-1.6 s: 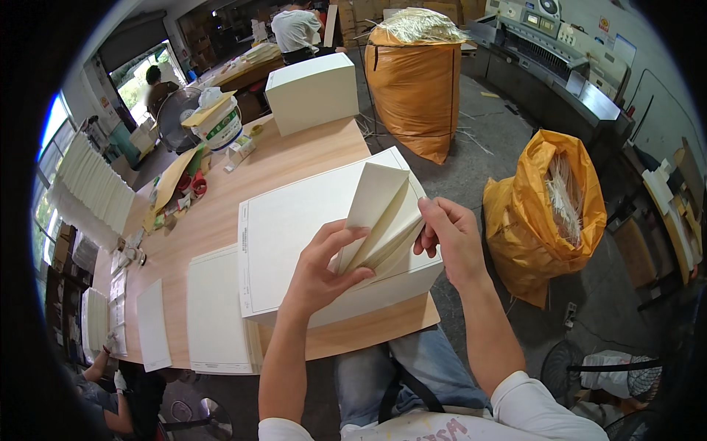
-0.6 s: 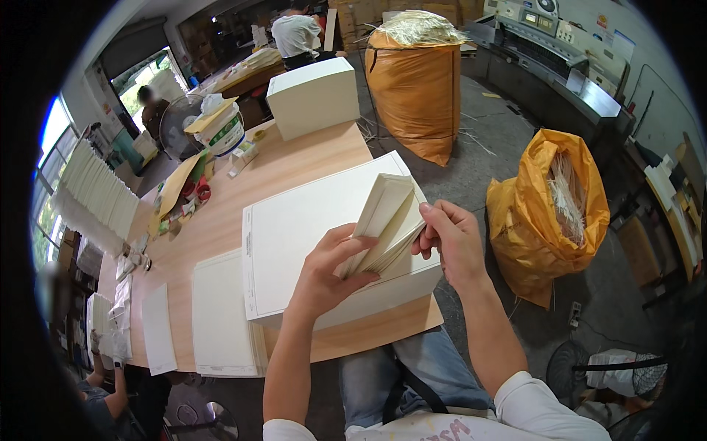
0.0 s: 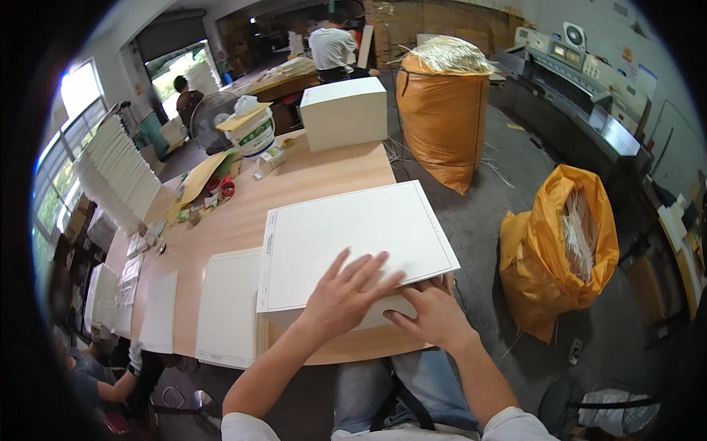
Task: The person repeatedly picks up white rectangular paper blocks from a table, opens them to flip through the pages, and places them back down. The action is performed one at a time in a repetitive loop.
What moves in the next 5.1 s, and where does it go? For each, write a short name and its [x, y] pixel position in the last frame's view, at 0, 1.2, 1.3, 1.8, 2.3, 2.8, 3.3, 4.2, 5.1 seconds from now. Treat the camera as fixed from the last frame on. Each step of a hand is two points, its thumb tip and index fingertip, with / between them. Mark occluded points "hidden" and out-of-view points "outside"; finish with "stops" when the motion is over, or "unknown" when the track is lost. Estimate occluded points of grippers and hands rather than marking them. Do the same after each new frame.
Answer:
batch of white sheets: [353, 243] [262, 290] [227, 282] [233, 302] stops
left hand: [372, 294]/[398, 270] [228, 361]/[227, 343] [210, 357]/[207, 340] [231, 346]/[236, 340] [219, 333]/[226, 337] [376, 265]/[376, 254] [382, 282]/[381, 251] [390, 298]/[386, 256] [382, 284]/[389, 256]
right hand: [388, 314]/[392, 289] [405, 298]/[405, 270] [405, 298]/[405, 269] [407, 298]/[408, 270] [462, 278]/[465, 267] [447, 278]/[467, 285] [428, 237]/[437, 260] [435, 226]/[442, 253] [429, 229]/[434, 254]

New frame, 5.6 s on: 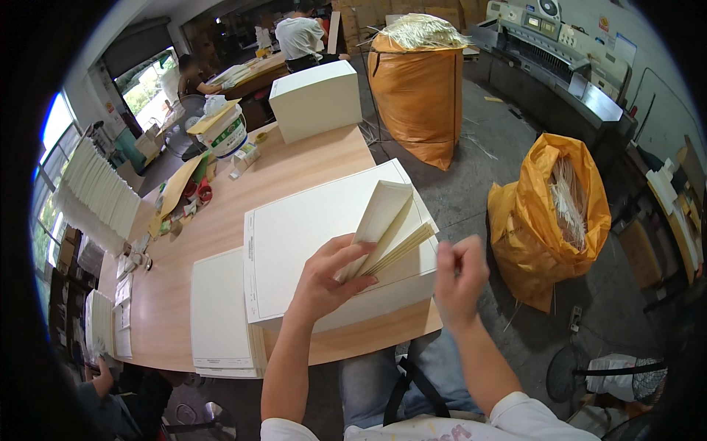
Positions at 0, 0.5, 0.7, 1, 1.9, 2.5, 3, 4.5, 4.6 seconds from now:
batch of white sheets: [330, 241] [334, 237] [332, 238] [351, 262] [192, 306] [226, 314] [225, 317] hidden hidden
low pile of white sheets: [224, 315] [224, 315] [224, 315] [224, 315] [224, 315] [224, 315] [218, 320] [143, 327] [143, 327]
left hand: [374, 282]/[374, 247] [325, 293]/[342, 264] [251, 311]/[252, 300] [292, 345]/[284, 340] [212, 370]/[207, 358] [231, 372]/[239, 382] [265, 311]/[243, 290] [215, 331]/[216, 324] [208, 326]/[207, 317]
right hand: [436, 247]/[445, 260] [378, 309]/[386, 286] [377, 305]/[390, 282] [394, 297]/[392, 275] [386, 296]/[391, 259] [436, 277]/[445, 248] [439, 305]/[443, 304] [454, 307]/[460, 311] [458, 301]/[464, 307]

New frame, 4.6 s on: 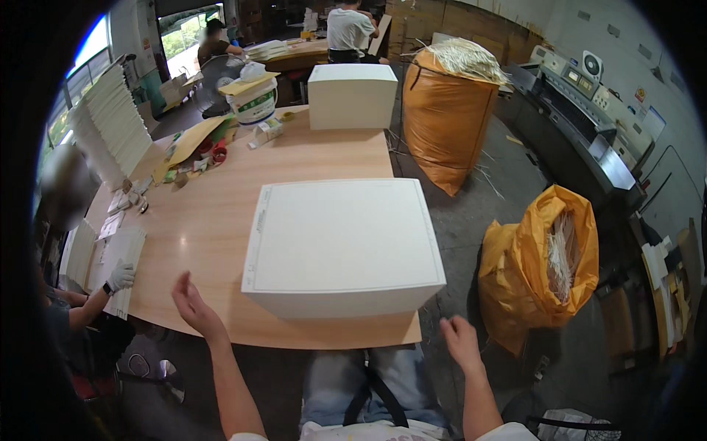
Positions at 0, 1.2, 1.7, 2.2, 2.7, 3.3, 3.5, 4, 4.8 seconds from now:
batch of white sheets: hidden [341, 229] [335, 236] [337, 235] [336, 235] [338, 228] [344, 230] [350, 247] [237, 257]
left hand: [193, 284]/[193, 276] [372, 290]/[379, 255] [376, 291]/[380, 250] [370, 275]/[384, 252] [368, 270]/[384, 251] [374, 288]/[391, 258] [364, 296]/[391, 270] [263, 318]/[258, 309] [202, 341]/[202, 324]
right hand: [441, 320]/[445, 328] [438, 231]/[444, 255] [434, 223]/[436, 251] [432, 221]/[433, 248] [432, 225]/[434, 250] [381, 296]/[387, 274] [368, 309]/[375, 284] [371, 299]/[380, 285] [381, 294]/[391, 270]

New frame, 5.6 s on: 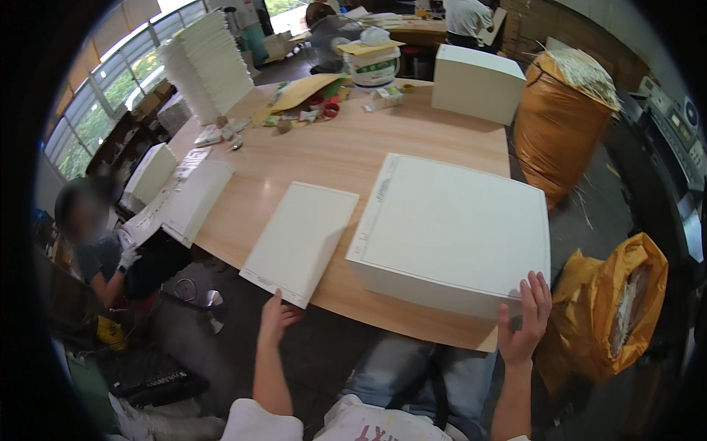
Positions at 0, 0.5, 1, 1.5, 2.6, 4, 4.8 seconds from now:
batch of white sheets: hidden [457, 221] [466, 226] [467, 221] [463, 225] [460, 219] [460, 253]
left hand: [278, 293]/[283, 296] [479, 256]/[490, 244] [484, 270]/[492, 253] [479, 287]/[491, 250] [481, 285]/[502, 254] [368, 247]/[384, 231] [395, 303]/[404, 293]
right hand: [506, 303]/[522, 283] [540, 293]/[543, 310] [556, 256]/[551, 282] [560, 248]/[552, 274] [561, 243]/[553, 269] [454, 308]/[471, 291] [483, 303]/[503, 278]

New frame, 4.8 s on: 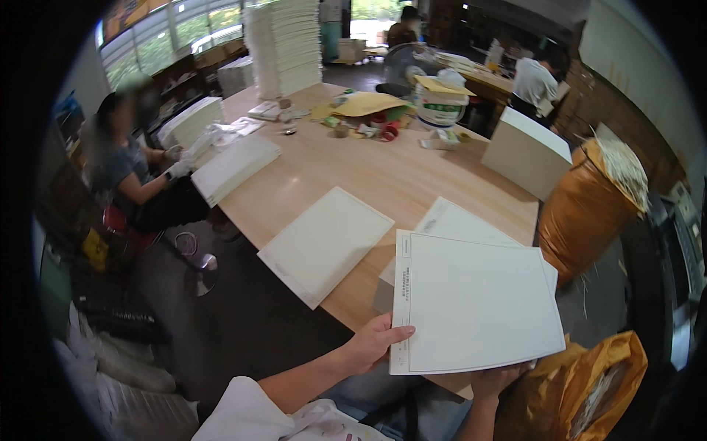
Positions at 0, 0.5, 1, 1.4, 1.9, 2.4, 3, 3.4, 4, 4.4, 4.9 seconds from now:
batch of white sheets: [475, 303] [339, 213] [337, 235] [343, 237] stops
batch of white sheets: hidden hidden hidden hidden [481, 277] [499, 281] stops
left hand: [408, 328]/[417, 322] [308, 264]/[314, 257] [309, 268]/[317, 267] [378, 276]/[382, 264] [495, 315]/[505, 308] [489, 341]/[510, 313] [489, 332]/[515, 308] [491, 316]/[514, 305] [487, 332]/[517, 313] [483, 335]/[513, 310] [415, 285]/[445, 275]
right hand: [480, 352]/[504, 337] [490, 344]/[508, 329] [488, 346]/[506, 330] [543, 365]/[540, 363] [546, 354]/[542, 373] [559, 326]/[551, 347] [564, 317]/[552, 339] [561, 316]/[550, 338] [563, 315]/[552, 335] [517, 346]/[521, 346] [469, 351]/[486, 335]

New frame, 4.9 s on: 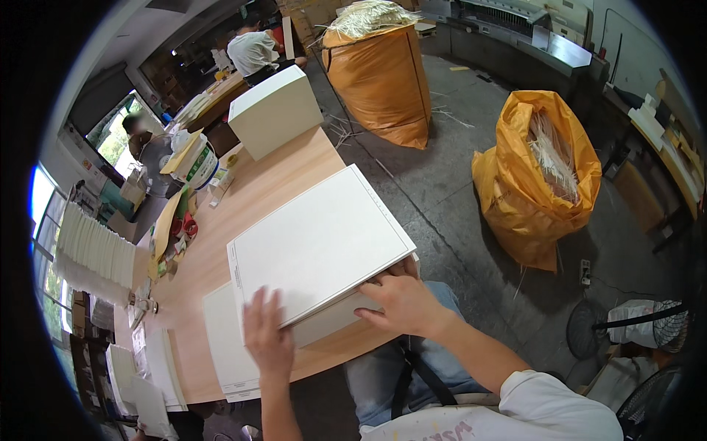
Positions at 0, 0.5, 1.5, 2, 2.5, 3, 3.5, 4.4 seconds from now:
batch of white sheets: [318, 245] [334, 274] [219, 340] [242, 342] [233, 349] stops
left hand: [277, 320]/[276, 295] [292, 364]/[284, 356] [243, 391]/[238, 384] [255, 387]/[254, 382] [265, 377]/[254, 374] [275, 320]/[268, 308] [272, 323]/[256, 308] [270, 326]/[254, 310]
right hand: [361, 310]/[357, 284] [370, 301]/[369, 283] [374, 287]/[365, 267] [380, 289]/[372, 265] [479, 290]/[479, 295] [451, 274]/[452, 280] [465, 291]/[467, 298] [427, 235]/[415, 221]

